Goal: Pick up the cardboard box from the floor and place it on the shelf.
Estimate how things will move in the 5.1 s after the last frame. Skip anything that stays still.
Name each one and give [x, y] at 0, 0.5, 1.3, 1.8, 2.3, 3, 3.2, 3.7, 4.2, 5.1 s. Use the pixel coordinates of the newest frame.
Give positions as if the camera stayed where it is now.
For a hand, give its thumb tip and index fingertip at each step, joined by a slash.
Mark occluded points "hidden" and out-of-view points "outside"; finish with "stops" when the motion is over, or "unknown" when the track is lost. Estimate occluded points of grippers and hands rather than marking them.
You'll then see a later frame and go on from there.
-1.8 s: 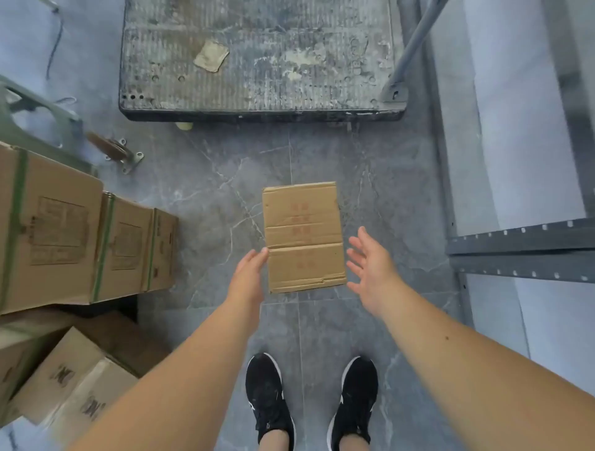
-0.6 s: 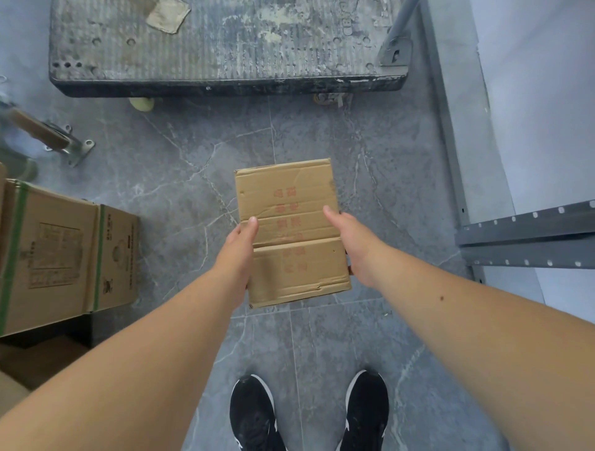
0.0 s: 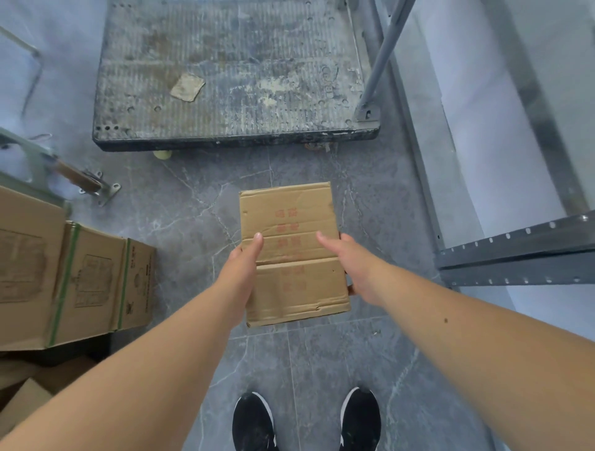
cardboard box with handwritten labels: [293, 254] [304, 152] hidden hidden hidden hidden hidden hidden hidden hidden
left hand: [259, 229]/[249, 244] [243, 100]/[241, 147] unknown
right hand: [313, 230]/[321, 234] [344, 98]/[361, 132] unknown

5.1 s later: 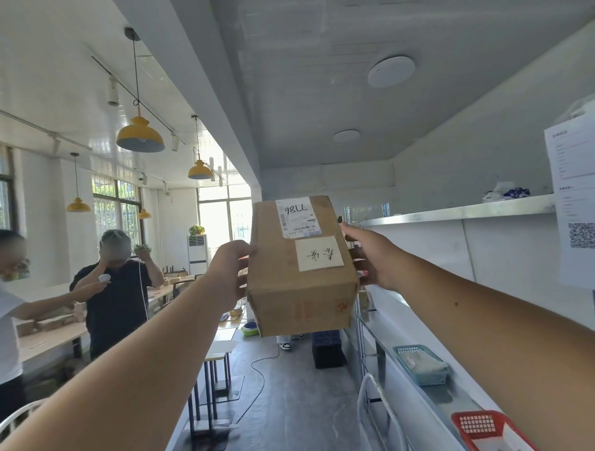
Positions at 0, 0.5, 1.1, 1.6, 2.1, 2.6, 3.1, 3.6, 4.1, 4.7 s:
cardboard box with handwritten labels: [300, 265] [301, 261] [303, 271] [284, 282] [269, 256] [276, 238] [275, 231] [278, 238] [297, 242] [306, 239]
left hand: [253, 257]/[260, 255] [249, 277]/[255, 242] [224, 221]/[267, 251] [216, 233]/[244, 256] [189, 252]/[221, 251] [197, 255]/[229, 244] [206, 271]/[222, 261] [239, 278]/[186, 212] [260, 281]/[228, 259] [238, 278]/[243, 279]
right hand: [338, 223]/[333, 242] [322, 235]/[330, 243] [333, 254]/[318, 238] [314, 283]/[305, 232] [300, 238]/[339, 210] [305, 244]/[314, 238] [300, 251]/[313, 240] [323, 233]/[331, 229] [332, 211]/[344, 213] [330, 210]/[329, 221]

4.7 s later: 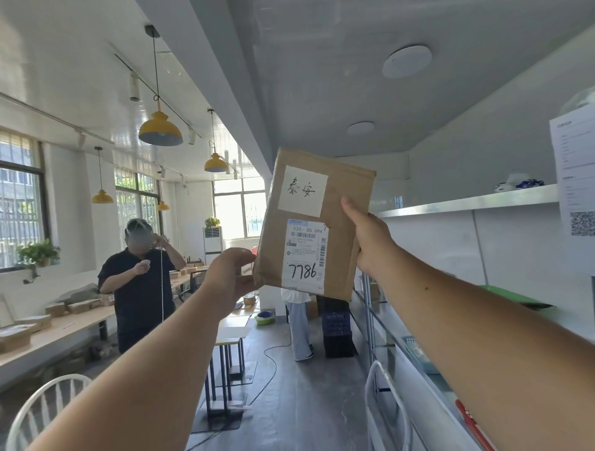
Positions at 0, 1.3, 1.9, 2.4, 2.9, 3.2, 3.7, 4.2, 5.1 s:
cardboard box with handwritten labels: [314, 224] [301, 220] [301, 224] [316, 230] [342, 239] [371, 235] [478, 265] outside hidden
left hand: [252, 259]/[256, 259] [252, 218]/[280, 224] [253, 219]/[279, 221] [266, 221]/[294, 227] [289, 222]/[320, 233] [317, 218]/[350, 231] [396, 238]/[450, 253] outside unknown
right hand: [336, 198]/[336, 208] [342, 186]/[328, 207] [348, 199]/[333, 213] [358, 202]/[340, 215] [385, 213]/[370, 231] [422, 204]/[403, 222] [566, 227]/[533, 249] outside unknown

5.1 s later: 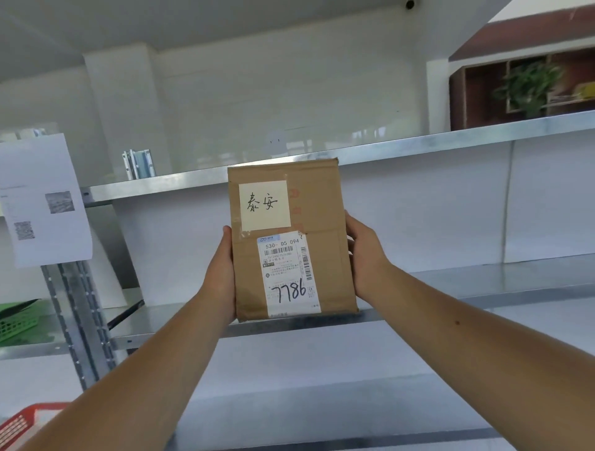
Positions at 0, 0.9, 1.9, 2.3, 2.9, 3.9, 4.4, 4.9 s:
cardboard box with handwritten labels: [292, 241] [555, 246] outside outside outside outside outside outside
left hand: [228, 228]/[265, 233] [472, 219]/[518, 232] outside outside outside outside outside outside
right hand: [337, 211]/[322, 222] outside outside outside outside outside outside outside

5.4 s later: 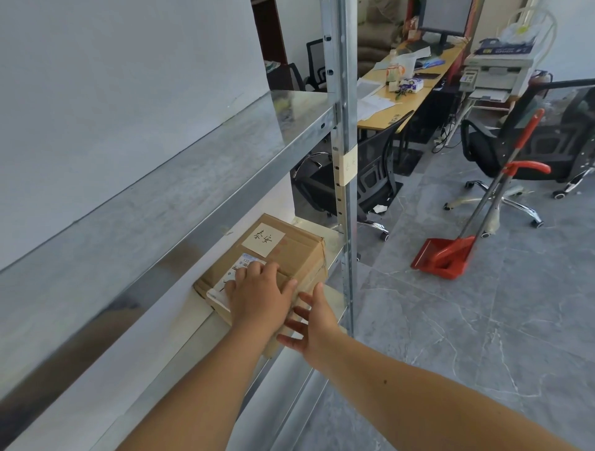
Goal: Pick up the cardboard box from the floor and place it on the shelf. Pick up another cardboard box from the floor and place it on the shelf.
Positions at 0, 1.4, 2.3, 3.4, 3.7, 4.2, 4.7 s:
cardboard box with handwritten labels: [265, 276] [266, 282] [262, 299] hidden hidden hidden hidden
left hand: [292, 275]/[276, 265] [267, 268]/[248, 258] [154, 382]/[164, 362] unknown
right hand: [318, 285]/[295, 295] [290, 279]/[288, 287] [231, 328]/[242, 331] unknown

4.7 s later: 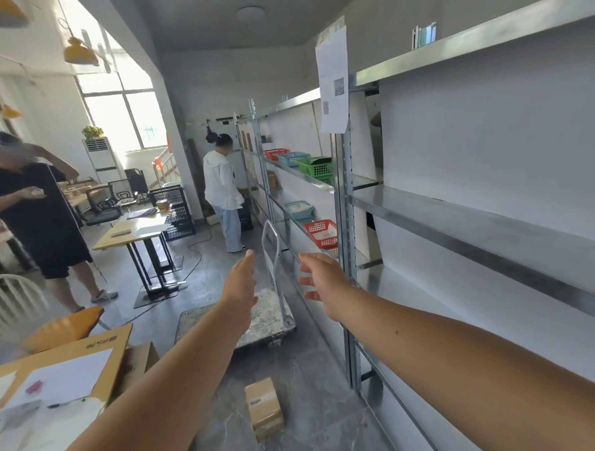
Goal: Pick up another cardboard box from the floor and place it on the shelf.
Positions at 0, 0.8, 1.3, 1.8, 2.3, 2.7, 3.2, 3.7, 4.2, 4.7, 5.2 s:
small cardboard box with white tape: [264, 408] [264, 408] [264, 408] [264, 408] [264, 408] [264, 408] [264, 408] [264, 408] [267, 408] [265, 402] [252, 358]
left hand: [250, 252]/[251, 258] [209, 266]/[213, 272] [222, 283]/[225, 290] [217, 302]/[221, 310] [209, 327]/[213, 338] [232, 347]/[235, 357] [255, 381]/[257, 388] [249, 396]/[249, 404] [253, 396]/[251, 408] [254, 394]/[248, 401] [241, 351]/[235, 357]
right hand: [303, 256]/[300, 260] [249, 252]/[247, 256] [258, 274]/[259, 280] [249, 294]/[248, 298] [240, 318]/[241, 323] [249, 332]/[249, 333] [266, 355]/[266, 355] [272, 381]/[273, 383] [271, 392]/[272, 392] [269, 385]/[268, 384] [257, 344]/[256, 343]

